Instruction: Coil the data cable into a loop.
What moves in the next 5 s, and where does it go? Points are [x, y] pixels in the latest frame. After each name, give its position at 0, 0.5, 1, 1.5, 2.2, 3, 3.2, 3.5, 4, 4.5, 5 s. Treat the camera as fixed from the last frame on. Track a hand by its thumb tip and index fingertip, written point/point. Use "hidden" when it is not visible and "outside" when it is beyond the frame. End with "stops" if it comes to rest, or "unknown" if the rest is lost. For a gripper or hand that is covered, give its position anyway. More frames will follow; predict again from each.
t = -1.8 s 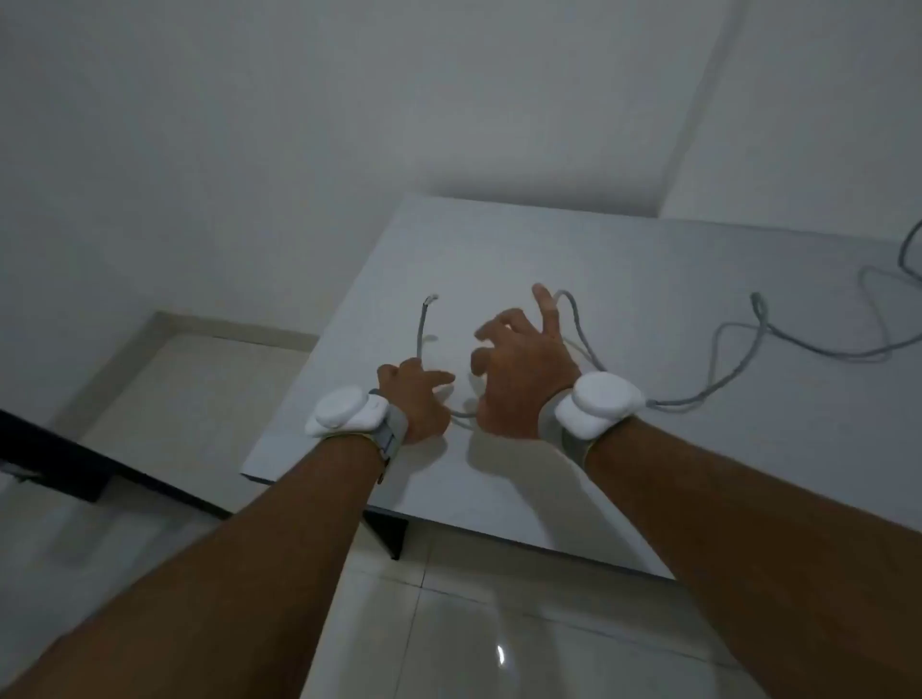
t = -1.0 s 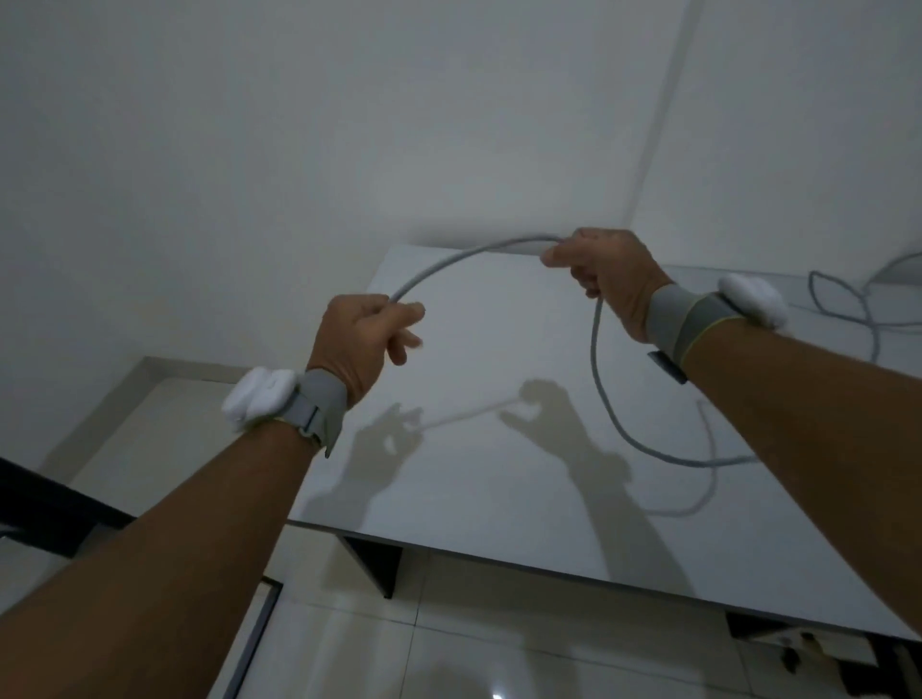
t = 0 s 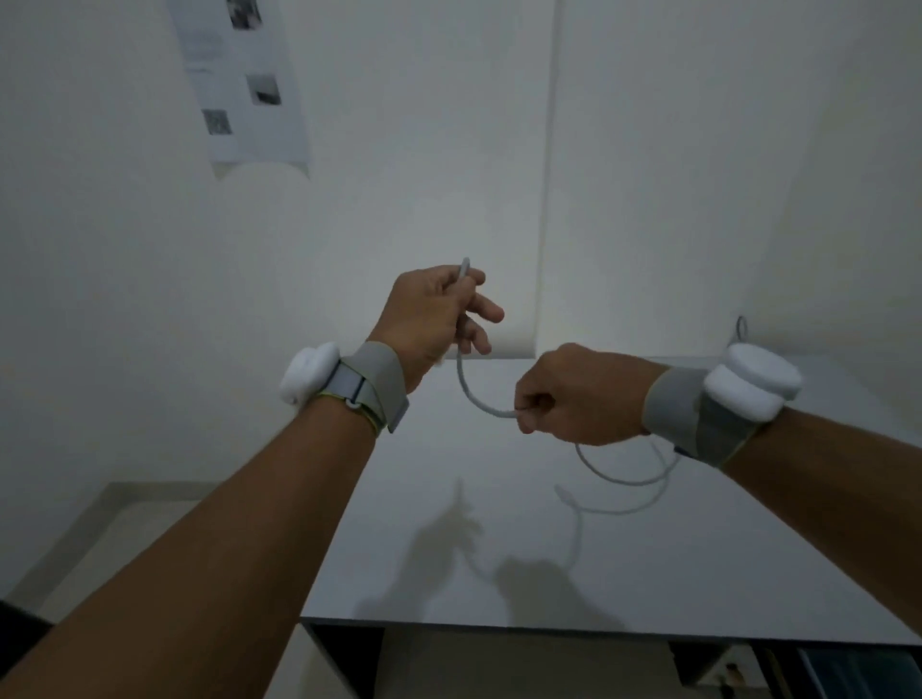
gray data cable: [497, 412] [692, 352] [630, 242] [584, 338] [818, 351] [583, 261] [555, 277] [548, 350] [657, 227] [655, 129] [548, 242]
left hand: [470, 277]/[486, 283] [526, 317]/[567, 335] [566, 187]/[590, 230] [572, 133]/[606, 168] [603, 227]/[614, 282] [550, 83]/[576, 129] [539, 63]/[569, 110] [579, 138]/[583, 183] [652, 125]/[674, 213] outside/[688, 46] [562, 94]/[577, 139]
right hand: [521, 408]/[523, 424] [592, 249]/[598, 256] [635, 270]/[603, 301] [587, 391]/[573, 359] [646, 240]/[660, 239] [589, 379]/[574, 326] [613, 407]/[570, 362] [643, 353]/[615, 386] [710, 98]/[703, 115] [658, 271]/[619, 282] [620, 352]/[581, 357]

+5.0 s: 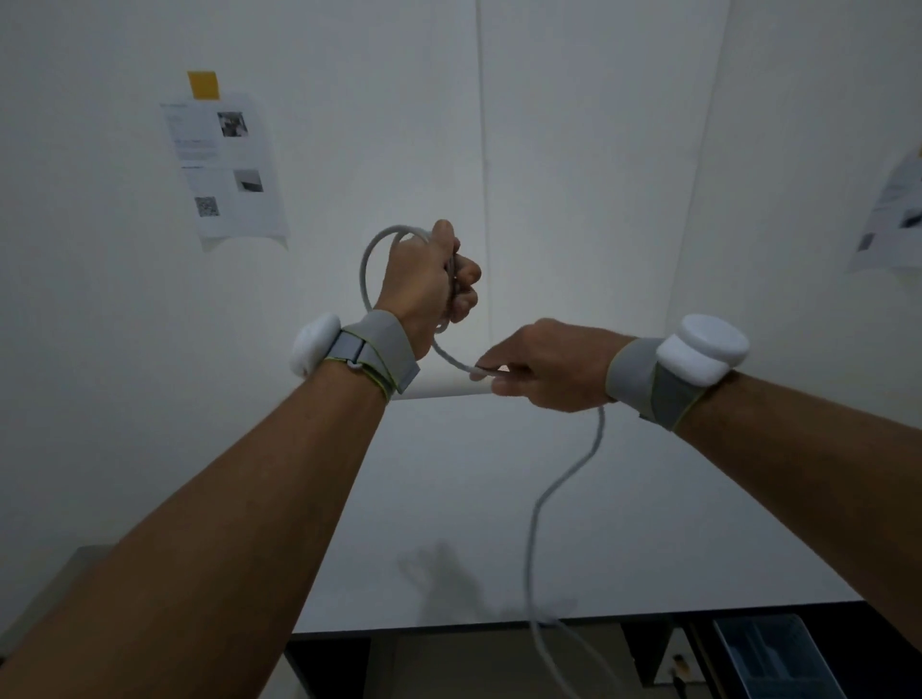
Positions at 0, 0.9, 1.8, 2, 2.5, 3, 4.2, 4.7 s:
gray data cable: [444, 310] [508, 324] [429, 316] [478, 323] [512, 308] [515, 314] [415, 304] [498, 309]
left hand: [444, 226]/[453, 252] [483, 263]/[496, 291] [483, 288]/[492, 320] [507, 301]/[513, 341] [490, 258]/[509, 295] [500, 261]/[521, 299] [446, 251]/[461, 286] [486, 255]/[509, 303]
right hand: [491, 374]/[475, 380] [556, 258]/[539, 265] [510, 376]/[516, 380] [516, 306]/[524, 308] [547, 246]/[518, 251] [538, 363]/[529, 344] [518, 345]/[509, 360] [510, 242]/[523, 251]

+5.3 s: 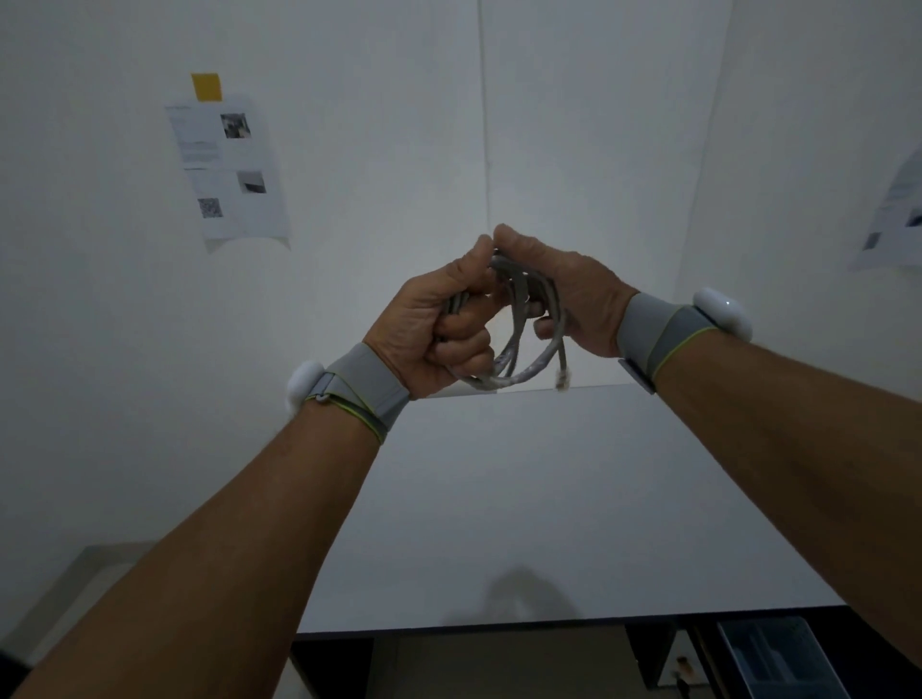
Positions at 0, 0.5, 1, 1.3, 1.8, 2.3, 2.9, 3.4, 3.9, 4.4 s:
gray data cable: [514, 320] [510, 324] [524, 334] [512, 327] [534, 309] [509, 318] [505, 311] [493, 294] [539, 298] [597, 307]
left hand: [480, 238]/[466, 294] [471, 248]/[479, 293] [480, 307]/[465, 302] [476, 299]/[462, 313] [496, 288]/[484, 297] [466, 314]/[454, 300] [463, 321]/[454, 297] [446, 288]/[433, 282] [512, 276]/[502, 286] [566, 266]/[568, 300]
right hand: [492, 230]/[483, 287] [495, 253]/[494, 295] [489, 271]/[504, 307] [538, 260]/[527, 291] [551, 257]/[546, 268] [548, 292]/[525, 303] [518, 335]/[504, 329] [524, 300]/[531, 310] [574, 324]/[561, 275] [622, 313]/[617, 267]

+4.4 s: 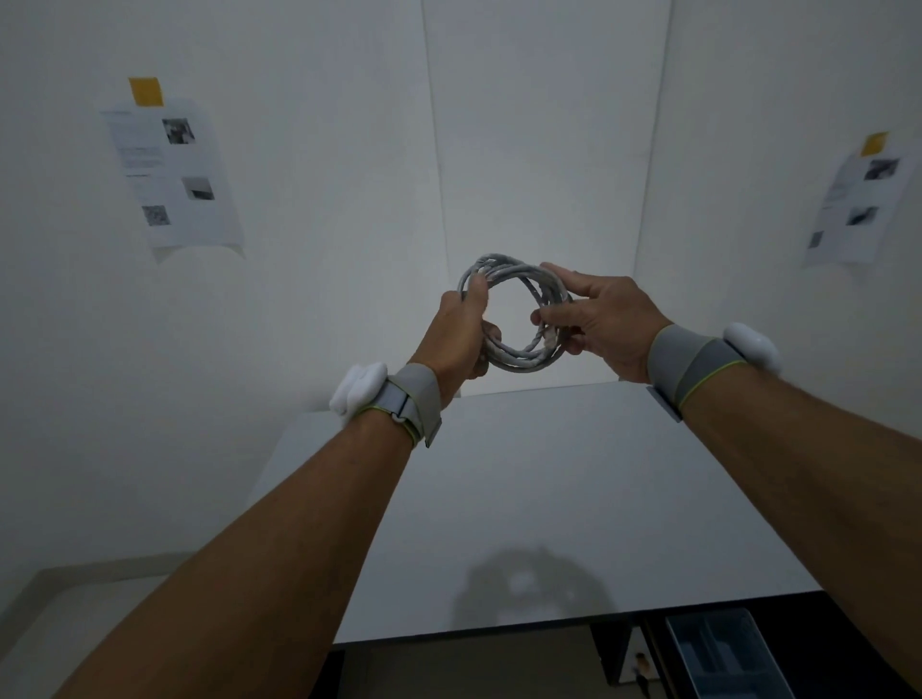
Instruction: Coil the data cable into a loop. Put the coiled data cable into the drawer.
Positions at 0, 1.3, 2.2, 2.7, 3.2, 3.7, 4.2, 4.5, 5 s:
gray data cable: [516, 313] [756, 410] outside outside outside outside outside outside outside
left hand: [480, 273]/[488, 306] [695, 388]/[667, 375] outside/[880, 558] outside/[813, 678] [748, 690]/[731, 673] [734, 695]/[710, 683] outside/[685, 689] outside/[711, 672] outside/[710, 674]
right hand: [540, 319]/[538, 272] [794, 371]/[762, 378] outside [900, 668]/[871, 643] [800, 671]/[780, 649] [781, 680]/[764, 658] [760, 679]/[746, 654] [776, 686]/[758, 646] outside/[779, 660]

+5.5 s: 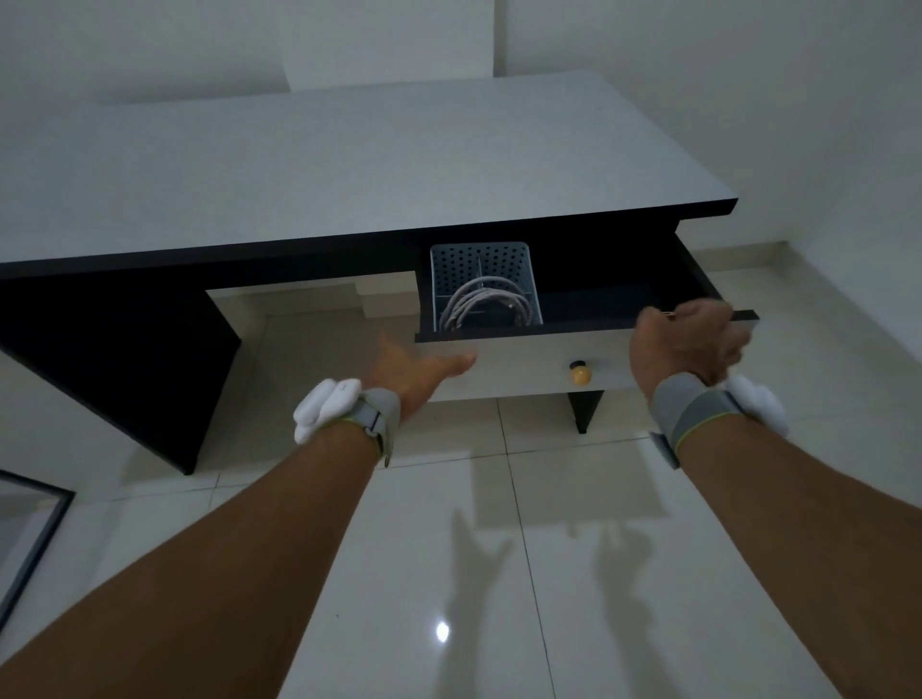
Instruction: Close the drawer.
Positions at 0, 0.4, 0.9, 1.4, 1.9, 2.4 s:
white-fronted desk drawer: [573, 329] [574, 329] [574, 312] [566, 286] [543, 263] [536, 262]
left hand: [477, 350]/[390, 328] [475, 337]/[448, 359] [461, 306]/[436, 342] [495, 315]/[466, 313] [460, 276]/[463, 280] [459, 290]/[441, 255]
right hand: [656, 319]/[684, 309] [614, 362]/[609, 371] [568, 341]/[569, 347] [563, 284]/[634, 293] [547, 258]/[572, 256] [538, 265]/[541, 274]

